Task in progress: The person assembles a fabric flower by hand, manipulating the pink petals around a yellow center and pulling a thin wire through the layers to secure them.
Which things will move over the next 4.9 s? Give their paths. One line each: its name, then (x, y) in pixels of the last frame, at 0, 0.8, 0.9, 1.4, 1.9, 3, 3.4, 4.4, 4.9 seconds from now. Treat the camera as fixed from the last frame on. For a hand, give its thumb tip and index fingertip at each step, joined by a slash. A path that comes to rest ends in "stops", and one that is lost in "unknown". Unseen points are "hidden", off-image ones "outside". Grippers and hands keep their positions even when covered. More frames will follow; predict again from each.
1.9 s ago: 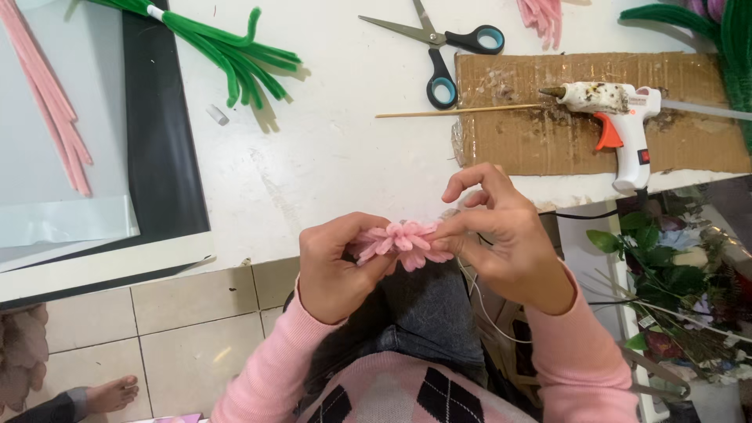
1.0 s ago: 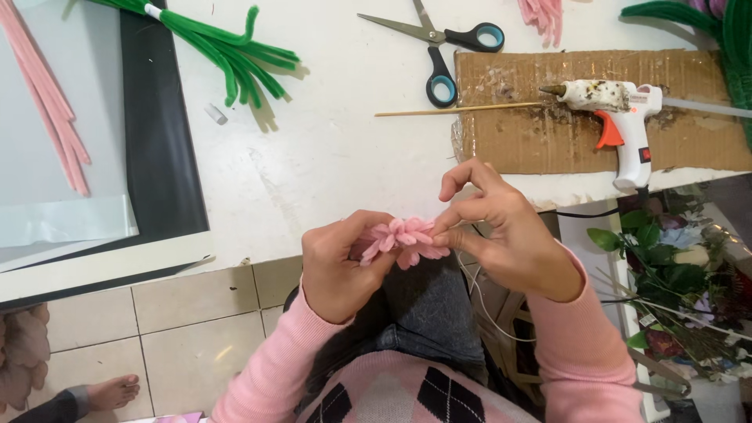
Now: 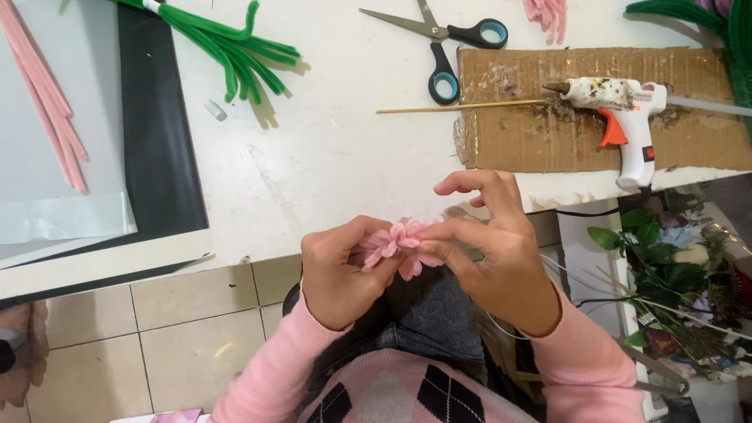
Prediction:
pink pipe-cleaner flower with yellow center: (399, 246) (406, 247) (406, 247) (398, 249) (402, 247) (413, 287) (425, 303) (427, 305) (429, 322)
left hand: (411, 241)/(397, 242) (407, 246)/(403, 242) (404, 246)/(402, 242) (408, 245)/(403, 245) (401, 244)/(403, 247) (424, 293)/(407, 280) (430, 302)/(410, 301) (430, 307)/(397, 305) (435, 325)/(404, 326)
right hand: (421, 237)/(412, 236) (445, 222)/(432, 232) (452, 223)/(451, 221) (416, 239)/(406, 242) (425, 231)/(403, 242) (447, 290)/(450, 281) (458, 303)/(451, 299) (458, 307)/(455, 302) (477, 322)/(459, 336)

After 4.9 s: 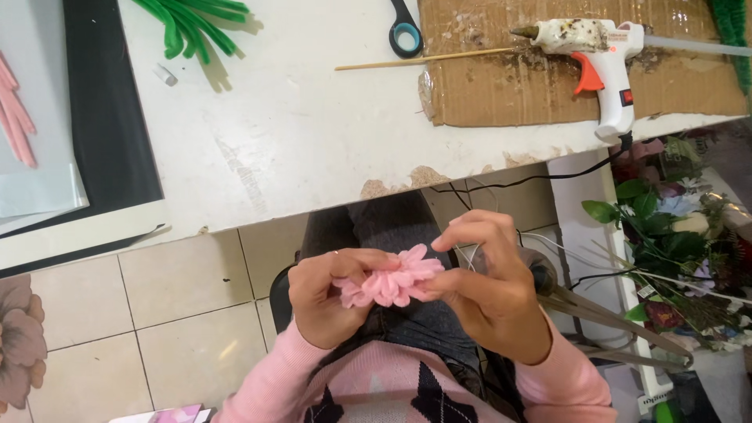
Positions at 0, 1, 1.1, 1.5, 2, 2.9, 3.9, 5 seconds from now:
pink pipe-cleaner flower with yellow center: (389, 280) (387, 274) (388, 279) (387, 290) (376, 275) (381, 273) (387, 290) (388, 261)
left hand: (396, 283)/(364, 287) (398, 273)/(357, 260) (401, 279)/(363, 259) (399, 293)/(364, 262) (388, 274)/(355, 254) (392, 272)/(356, 250) (371, 303)/(348, 310) (405, 261)/(366, 226)
right hand: (437, 275)/(421, 292) (442, 252)/(429, 237) (435, 261)/(414, 251) (445, 270)/(422, 274) (454, 260)/(457, 250) (437, 262)/(429, 253) (448, 287)/(431, 294) (402, 237)/(409, 243)

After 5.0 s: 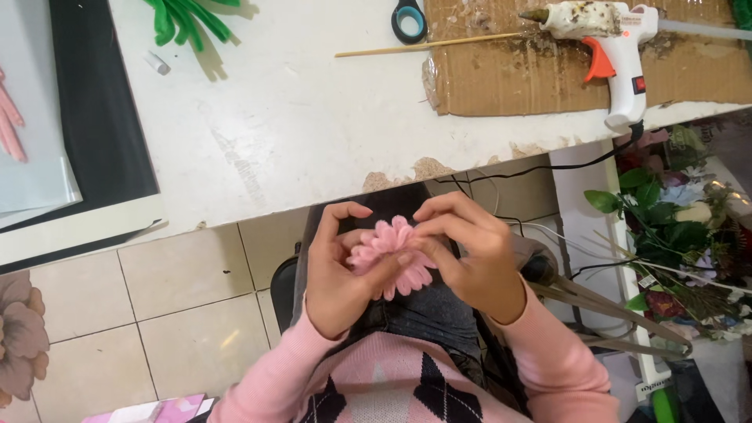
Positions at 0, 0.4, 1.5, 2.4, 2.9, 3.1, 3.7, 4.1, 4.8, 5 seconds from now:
pink pipe-cleaner flower with yellow center: (392, 256) (387, 252) (390, 260) (379, 250) (379, 256) (380, 257) (368, 248) (383, 248) (381, 246) (375, 238)
left hand: (410, 256)/(369, 220) (393, 251)/(360, 224) (394, 257)/(362, 231) (389, 248)/(339, 221) (390, 258)/(344, 225) (385, 254)/(346, 228) (367, 245)/(320, 225) (395, 252)/(340, 210) (391, 246)/(346, 217) (392, 246)/(352, 228)
right hand: (407, 231)/(414, 238) (410, 237)/(416, 249) (413, 255)/(426, 261) (405, 233)/(408, 236) (409, 249)/(412, 254) (409, 250)/(413, 255) (427, 245)/(435, 231) (402, 236)/(411, 232) (424, 228)/(415, 238) (412, 262)/(425, 223)

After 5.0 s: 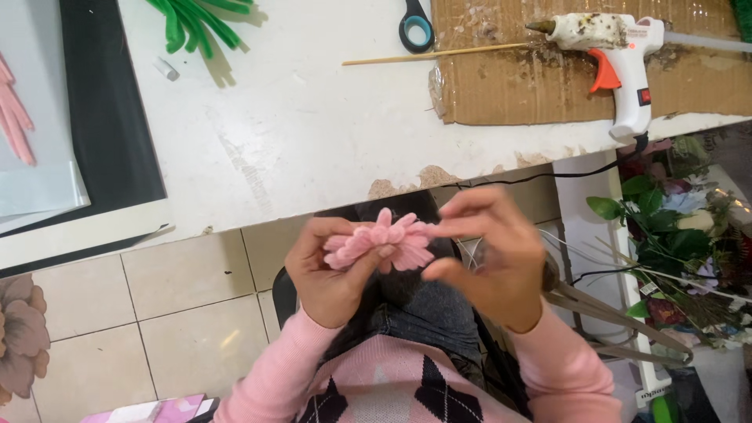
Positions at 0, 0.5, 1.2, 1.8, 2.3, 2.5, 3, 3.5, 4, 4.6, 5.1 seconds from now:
pink pipe-cleaner flower with yellow center: (381, 243) (391, 247) (374, 237) (392, 235) (392, 259) (370, 252) (390, 243) (386, 258) (383, 287) (389, 302) (385, 304)
left hand: (398, 251)/(358, 233) (399, 249)/(382, 227) (388, 240)/(358, 218) (398, 236)/(383, 221) (395, 300)/(402, 288) (388, 285)/(373, 280) (331, 241)/(342, 247) (388, 277)/(375, 242) (385, 300)/(364, 283) (396, 309)/(385, 294) (389, 313)/(381, 296)
right hand: (418, 268)/(431, 229) (422, 235)/(424, 239) (438, 252)/(447, 229) (415, 231)/(418, 234) (423, 279)/(429, 284) (479, 303)/(484, 281) (428, 250)/(430, 219) (471, 238)/(439, 226) (427, 274)/(426, 270) (458, 275)/(439, 276) (447, 298)/(437, 270)

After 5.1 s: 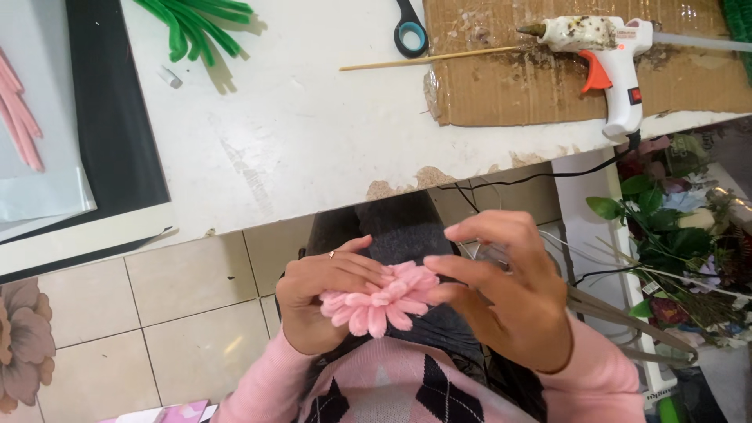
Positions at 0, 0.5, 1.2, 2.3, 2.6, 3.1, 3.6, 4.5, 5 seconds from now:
pink pipe-cleaner flower with yellow center: (381, 298) (388, 296) (392, 303) (391, 297) (390, 299) (386, 297) (393, 302) (384, 282) (384, 264)
left hand: (385, 307)/(378, 291) (392, 302)/(395, 292) (390, 310)/(395, 297) (384, 300)/(391, 297) (389, 298)/(398, 294) (393, 295)/(397, 297) (395, 299)/(398, 298) (393, 289)/(384, 258) (382, 276)/(358, 233)
right hand: (440, 290)/(431, 264) (439, 275)/(424, 270) (423, 288)/(420, 262) (435, 285)/(428, 263) (418, 282)/(423, 285) (424, 301)/(414, 279) (405, 293)/(401, 288) (442, 260)/(431, 247) (408, 277)/(428, 269)

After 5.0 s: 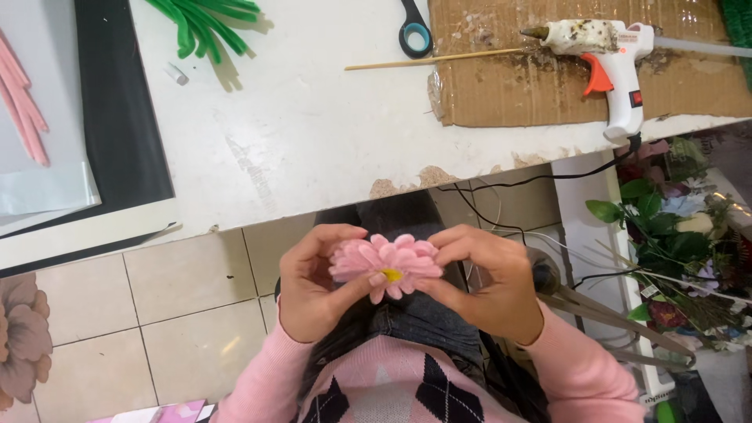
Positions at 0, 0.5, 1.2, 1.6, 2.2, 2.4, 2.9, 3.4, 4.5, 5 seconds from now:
pink pipe-cleaner flower with yellow center: (387, 264) (390, 281) (376, 288) (380, 295) (376, 288) (375, 291) (366, 269) (385, 262) (386, 258) (384, 255)
left hand: (384, 276)/(361, 233) (391, 292)/(378, 253) (393, 292)/(388, 276) (388, 300)/(386, 275) (371, 288)/(379, 264) (388, 295)/(377, 268) (378, 271)/(354, 240) (393, 273)/(366, 239) (396, 262)/(366, 232) (394, 256)/(352, 226)
right hand: (411, 277)/(430, 269) (430, 265)/(431, 256) (419, 291)/(413, 281) (412, 303)/(403, 279) (410, 285)/(410, 282) (416, 295)/(402, 282) (413, 254)/(402, 248) (404, 271)/(417, 231) (398, 240)/(411, 245) (404, 230)/(407, 236)

